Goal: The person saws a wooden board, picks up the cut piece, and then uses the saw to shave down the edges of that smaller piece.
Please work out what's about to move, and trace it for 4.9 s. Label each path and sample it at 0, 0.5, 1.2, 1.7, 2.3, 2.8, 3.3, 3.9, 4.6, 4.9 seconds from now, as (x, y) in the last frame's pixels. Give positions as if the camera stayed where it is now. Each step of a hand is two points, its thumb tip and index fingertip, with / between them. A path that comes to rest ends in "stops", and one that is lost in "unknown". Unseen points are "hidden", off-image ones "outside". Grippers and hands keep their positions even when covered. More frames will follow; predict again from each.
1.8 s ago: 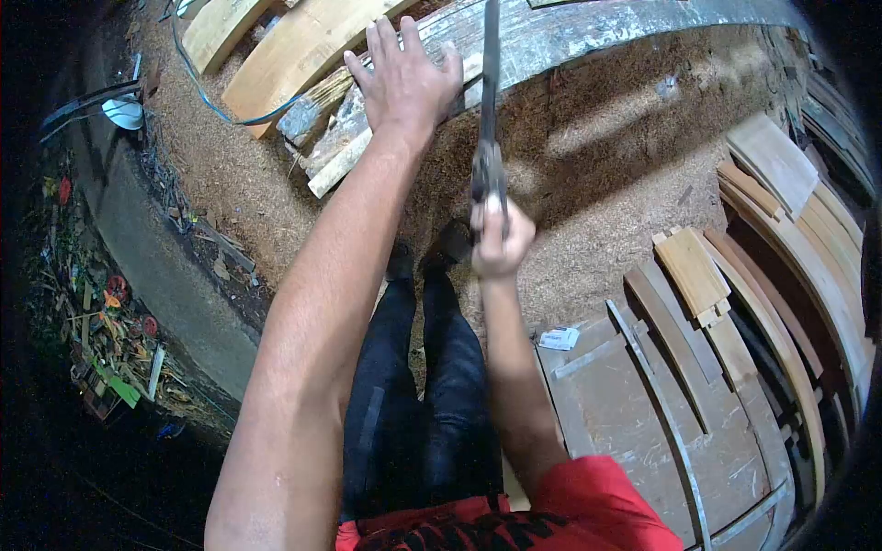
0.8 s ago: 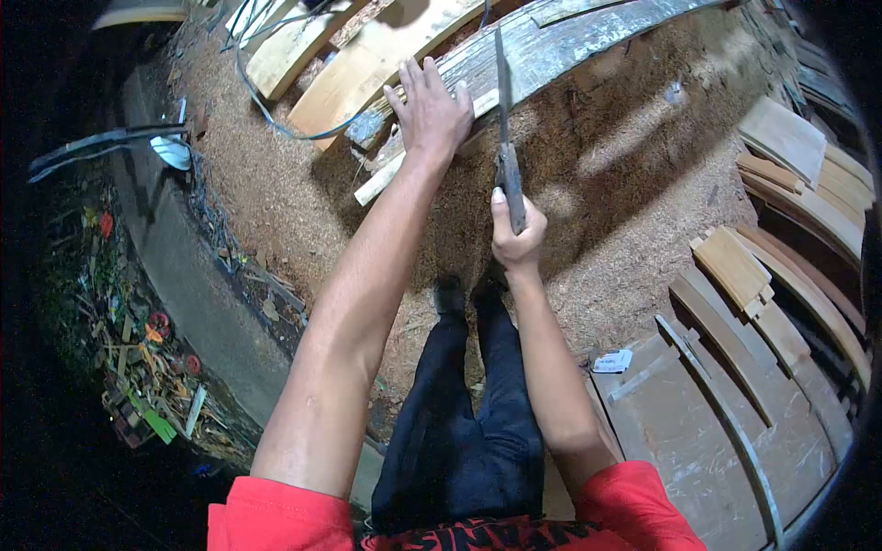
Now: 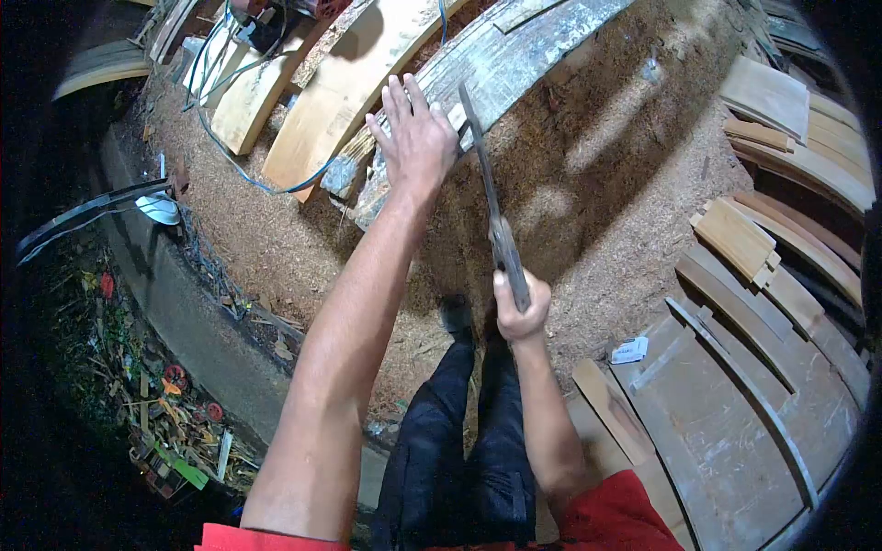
hand saw: (495, 207) (494, 180) (499, 190) (482, 142) (492, 172) (482, 141) (486, 162) (484, 168) (498, 159) (491, 181)
short pale wooden strip: (411, 171) (404, 179) (406, 181) (405, 181) (405, 182) (405, 182) (404, 192) stops
right hand: (498, 274)/(500, 287) (507, 250)/(511, 265) (513, 264)/(516, 276) (497, 210)/(505, 230) (507, 242)/(510, 258) (495, 205)/(499, 224) (494, 229)/(500, 248) (486, 237)/(491, 253) (503, 229)/(506, 245) (499, 253)/(503, 269)

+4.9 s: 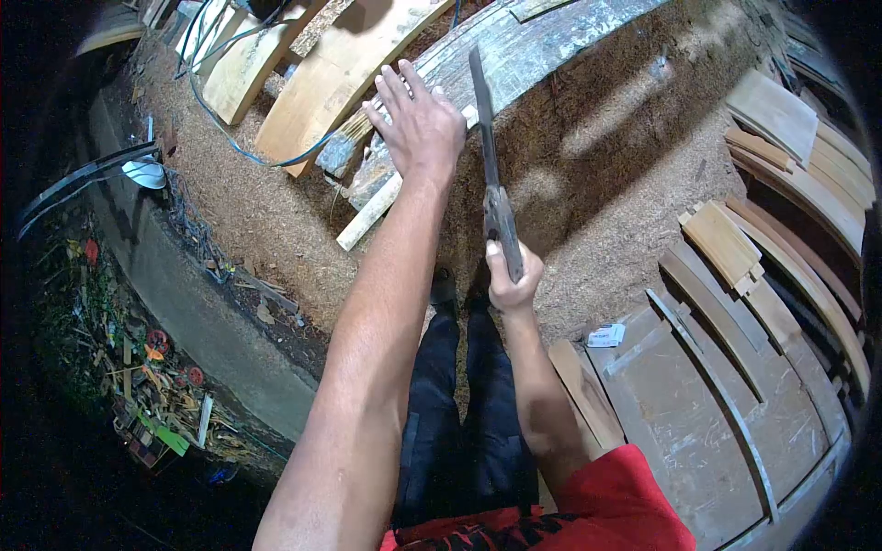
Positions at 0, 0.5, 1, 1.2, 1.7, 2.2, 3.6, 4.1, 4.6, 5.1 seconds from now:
hand saw: (491, 172) (493, 194) (491, 176) (489, 174) (491, 190) (488, 146) (498, 184) (515, 251) hidden hidden
short pale wooden strip: (404, 175) (405, 174) (404, 175) (403, 173) (403, 176) (402, 174) (400, 180) (406, 248) outside hidden
left hand: (439, 93)/(399, 64) (438, 93)/(399, 63) (435, 94)/(398, 64) (435, 93)/(398, 64) (436, 94)/(399, 63) (437, 93)/(398, 63) (444, 94)/(422, 70) (465, 191)/(459, 158) unknown
right hand: (492, 245)/(494, 260) (492, 264)/(492, 277) (489, 248)/(492, 266) (491, 247)/(494, 264) (489, 261)/(494, 280) (491, 215)/(495, 235) (507, 247)/(505, 263) (518, 338)/(523, 348) unknown

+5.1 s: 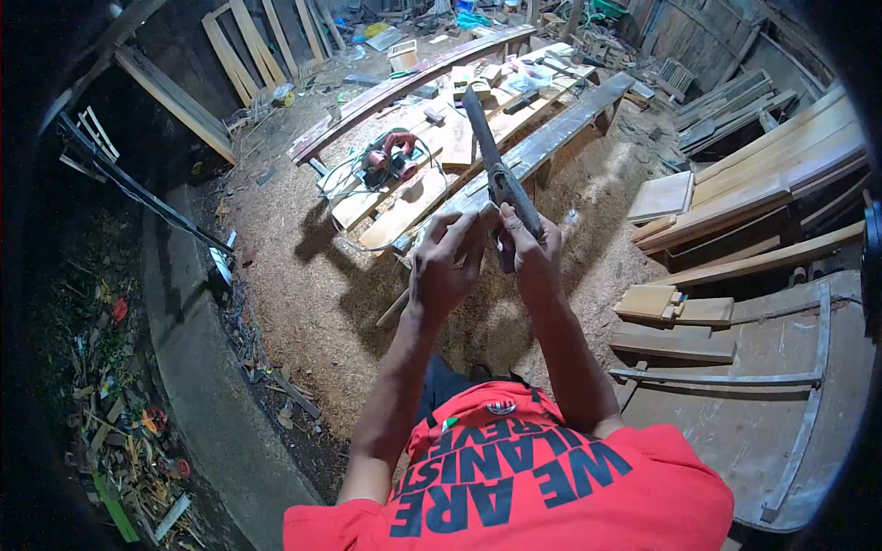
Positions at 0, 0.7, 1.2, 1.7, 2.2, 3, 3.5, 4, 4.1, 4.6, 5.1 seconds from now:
hand saw: (493, 163) (513, 125) (479, 140) (488, 198) (467, 227) (455, 230) (454, 222) (459, 237) (454, 224) (459, 236) (460, 242)
short pale wooden strip: (438, 264) (448, 187) (431, 192) (421, 234) (427, 230) (427, 237) (426, 238) (426, 239) (426, 240) (431, 244) (432, 245)
left hand: (478, 240)/(471, 213) (463, 170)/(472, 183) (439, 181)/(445, 178) (443, 216)/(439, 203) (442, 218)/(436, 211) (432, 217)/(421, 212) (432, 217)/(420, 212) (432, 216)/(419, 211) (432, 217)/(419, 212) (439, 213)/(424, 207) (441, 213)/(429, 209)
right hand: (508, 209)/(500, 229) (501, 158)/(499, 161) (472, 167)/(468, 170) (495, 219)/(483, 238) (467, 251)/(463, 257) (463, 246)/(463, 258) (463, 238)/(464, 250) (467, 251)/(467, 263) (463, 239)/(463, 252) (466, 253)/(466, 265) (464, 257)/(464, 269)

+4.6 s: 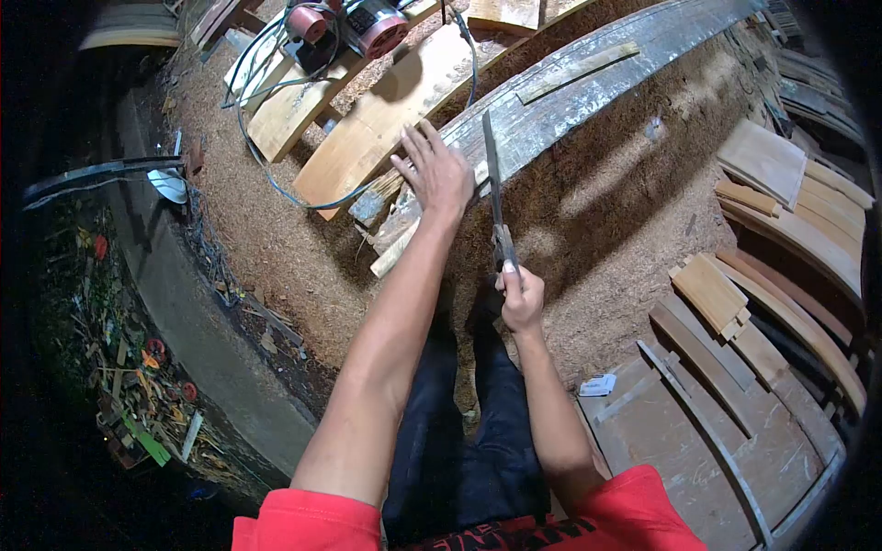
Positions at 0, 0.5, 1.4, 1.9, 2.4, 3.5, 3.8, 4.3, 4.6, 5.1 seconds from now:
hand saw: (496, 211) (496, 219) (498, 231) (498, 218) (503, 228) (519, 242) (509, 255) (505, 239) (500, 232) (530, 245)
left hand: (454, 143)/(419, 122) (459, 140)/(431, 124) (456, 141)/(425, 124) (457, 140)/(426, 123) (468, 157)/(433, 131) unknown
right hand: (507, 267)/(502, 287) (500, 272)/(495, 292) (503, 283)/(496, 303) (509, 270)/(501, 289) (505, 282)/(499, 300) (518, 304)/(508, 312) (515, 310)/(508, 325) (511, 294)/(506, 308) (512, 281)/(508, 298) (531, 303)/(525, 318)

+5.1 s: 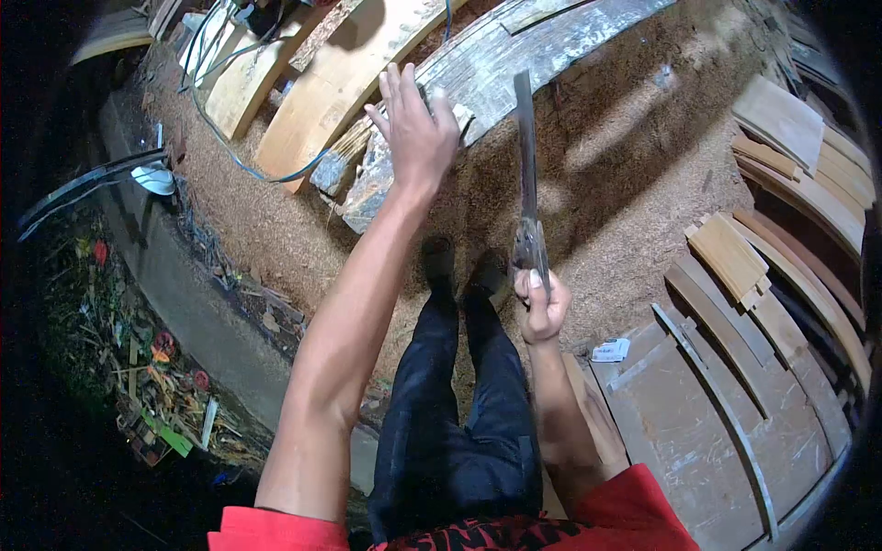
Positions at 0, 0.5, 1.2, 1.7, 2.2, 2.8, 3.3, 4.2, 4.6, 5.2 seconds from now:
hand saw: (529, 204) (529, 220) (546, 195) (541, 192) (548, 212) (516, 174) (518, 175) (621, 253) (633, 311) (652, 296)
short pale wooden strip: (420, 165) (448, 194) (499, 232) hidden hidden hidden hidden hidden hidden hidden
left hand: (440, 89)/(403, 65) (448, 184)/(466, 154) (510, 231)/(508, 219) (528, 249)/(521, 242) (528, 248)/(523, 240) (524, 239)/(518, 229) (534, 248)/(528, 240) (577, 269)/(576, 258) (610, 314)/(614, 306) (633, 302)/(641, 295)
right hand: (532, 277)/(526, 295) (525, 290)/(524, 309) (537, 230)/(543, 225) (561, 208)/(560, 204) (560, 217)/(563, 218) (529, 177)/(530, 173) (527, 177)/(529, 168) (613, 285)/(615, 277) (615, 331)/(621, 327) (639, 311)/(643, 306)

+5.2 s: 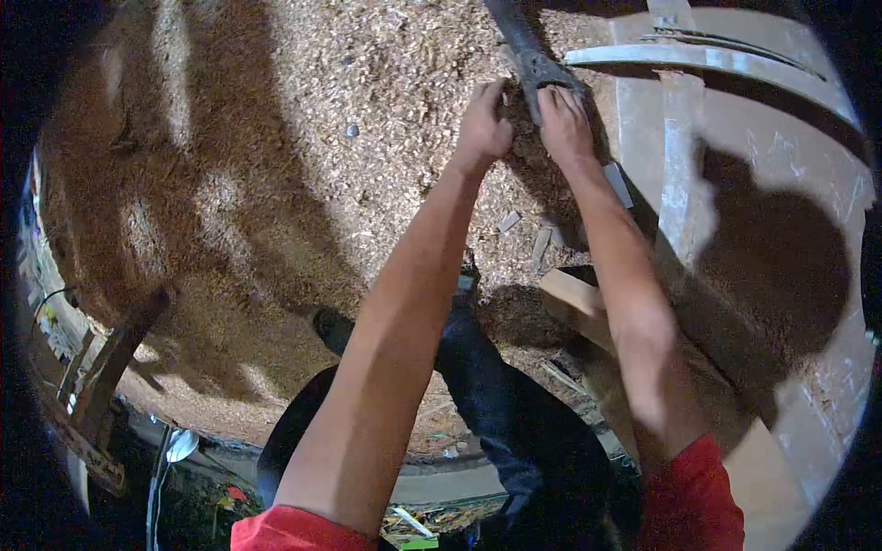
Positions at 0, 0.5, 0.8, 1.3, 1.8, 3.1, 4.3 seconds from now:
hand saw: (529, 52) (373, 24) hidden hidden hidden hidden hidden
left hand: (503, 109)/(505, 76) (395, 217)/(385, 174) unknown
right hand: (546, 104)/(540, 88) (511, 280)/(531, 213) unknown

